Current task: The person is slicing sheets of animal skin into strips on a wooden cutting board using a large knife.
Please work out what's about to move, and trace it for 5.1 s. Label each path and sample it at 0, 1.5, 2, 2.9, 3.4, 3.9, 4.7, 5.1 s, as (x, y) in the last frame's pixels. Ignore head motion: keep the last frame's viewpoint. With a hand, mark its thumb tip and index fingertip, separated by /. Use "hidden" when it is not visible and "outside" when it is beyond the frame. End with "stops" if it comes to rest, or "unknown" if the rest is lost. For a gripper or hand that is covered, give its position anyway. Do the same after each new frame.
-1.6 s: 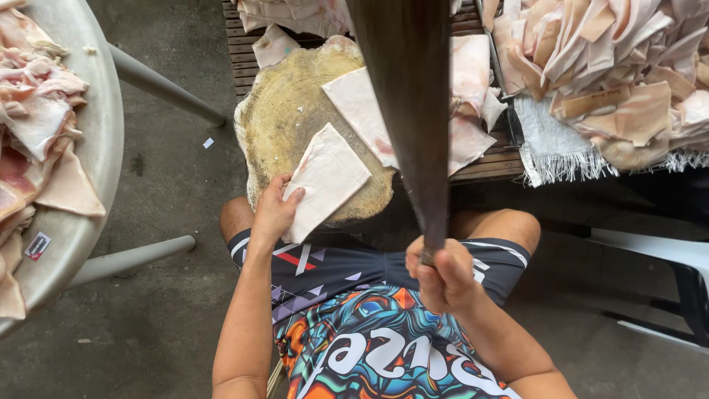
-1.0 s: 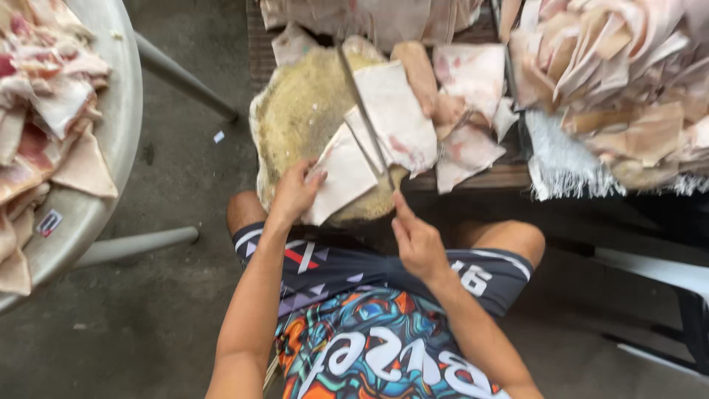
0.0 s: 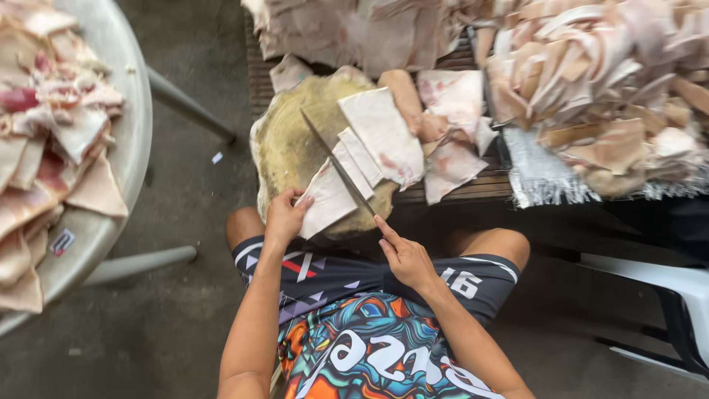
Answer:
large knife: (341, 172) (353, 172) (326, 176) (329, 180) (338, 194) (324, 179) (324, 158) (323, 185)
white skin sheet: (335, 188) (352, 197) (333, 191) (329, 197) (329, 207) (317, 208) (324, 190) (324, 187)
left hand: (312, 200)/(308, 197) (321, 211)/(321, 209) (310, 209)/(311, 208) (311, 197)/(311, 200) (327, 189)/(326, 189) (312, 200)/(314, 198) (296, 188)/(299, 189) (301, 186)/(301, 188)
right hand: (382, 247)/(378, 219) (384, 245)/(386, 213) (367, 247)/(362, 218) (366, 248)/(365, 223) (377, 267)/(376, 237) (364, 241)/(363, 216) (371, 262)/(369, 229) (357, 257)/(351, 231)

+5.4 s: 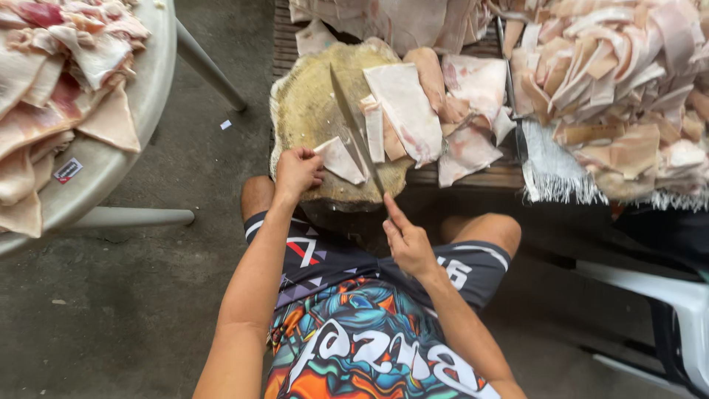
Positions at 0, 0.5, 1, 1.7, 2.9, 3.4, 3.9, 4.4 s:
large knife: (358, 139) (335, 157) (425, 125) (446, 134) (605, 115) (473, 119) (381, 135) (475, 106)
white skin sheet: (340, 160) (346, 156) (381, 132) (388, 111) hidden hidden hidden hidden
white skin sheet with small pink mark: (404, 111) (404, 111) (404, 111) (404, 111) (404, 111) (441, 99) (362, 162) (358, 164)
left hand: (320, 156)/(318, 158) (311, 157)/(305, 153) (386, 146)/(348, 120) (395, 134)/(372, 105) (494, 112)/(484, 84) (421, 122)/(413, 105) (347, 163)/(344, 153) (323, 168)/(319, 166)
right hand: (386, 227)/(387, 196) (372, 240)/(369, 210) (421, 229)/(436, 200) (435, 228)/(452, 201) (548, 198)/(578, 181) (466, 211)/(481, 183) (405, 223)/(410, 192) (447, 237)/(473, 216)

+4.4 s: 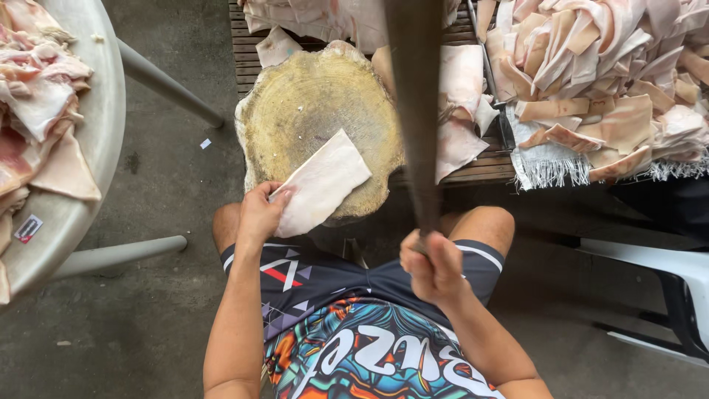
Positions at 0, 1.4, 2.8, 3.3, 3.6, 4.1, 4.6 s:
large knife: (419, 116) (378, 122) (332, 158) (345, 139) (358, 149) (325, 159) (351, 129)
white skin sheet with small pink mark: (321, 183) (331, 180) (330, 182) (331, 175) (341, 177) (330, 183) (333, 181)
left hand: (291, 189)/(288, 186) (300, 184)/(301, 180) (301, 192)/(301, 188) (298, 182)/(302, 181) (318, 191)/(319, 181) (309, 177)/(300, 161) (310, 180)/(303, 170)
right hand: (412, 251)/(430, 233) (398, 259)/(409, 242) (373, 244)/(372, 213) (381, 237)/(384, 202) (385, 249)/(391, 213) (364, 242)/(362, 213) (385, 258)/(389, 235)

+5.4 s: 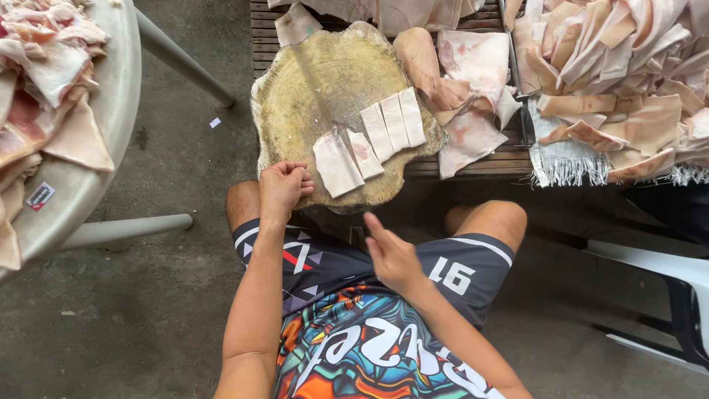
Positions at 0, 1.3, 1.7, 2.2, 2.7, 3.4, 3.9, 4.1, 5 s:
large knife: (336, 139) (464, 110) (430, 119) (420, 111) (407, 101) (596, 55) (565, 45) (538, 32) (443, 102)
white skin sheet with small pink mark: (343, 163) (395, 149) (406, 159) (408, 137) (392, 150) hidden hidden hidden hidden
long skin sheet with red patch and tan back: (420, 61) (420, 61) (420, 61) (420, 61) (420, 61) (420, 61) (409, 49) (412, 41) (351, 123)
left hand: (301, 166)/(305, 164) (375, 176)/(398, 136) (384, 165)/(408, 120) (403, 151)/(388, 136) (391, 162)/(390, 146) (586, 38)/(576, 30) (416, 101)/(429, 72) (421, 93)/(429, 73) (332, 126)/(306, 105)
right hand: (370, 243)/(374, 213) (445, 211)/(463, 184) (428, 212)/(438, 183) (431, 210)/(439, 179) (431, 197)/(436, 166) (551, 147)/(583, 125) (528, 122)/(552, 109) (505, 125)/(531, 104) (450, 207)/(463, 173)

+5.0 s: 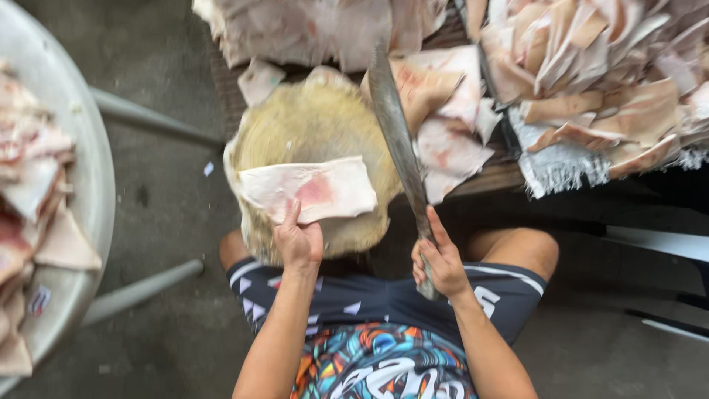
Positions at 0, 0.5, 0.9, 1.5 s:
large knife: (399, 144) (356, 163) (346, 170) (353, 170)
long skin sheet with red patch and tan back: (309, 191) (308, 207) (317, 205) (318, 201)
left hand: (293, 195)/(268, 175) (265, 227)/(249, 219) (273, 230)/(260, 224) (273, 225)/(256, 215)
right hand: (422, 245)/(430, 208) (399, 256)/(399, 221) (387, 256)/(385, 222) (394, 251)/(391, 222)

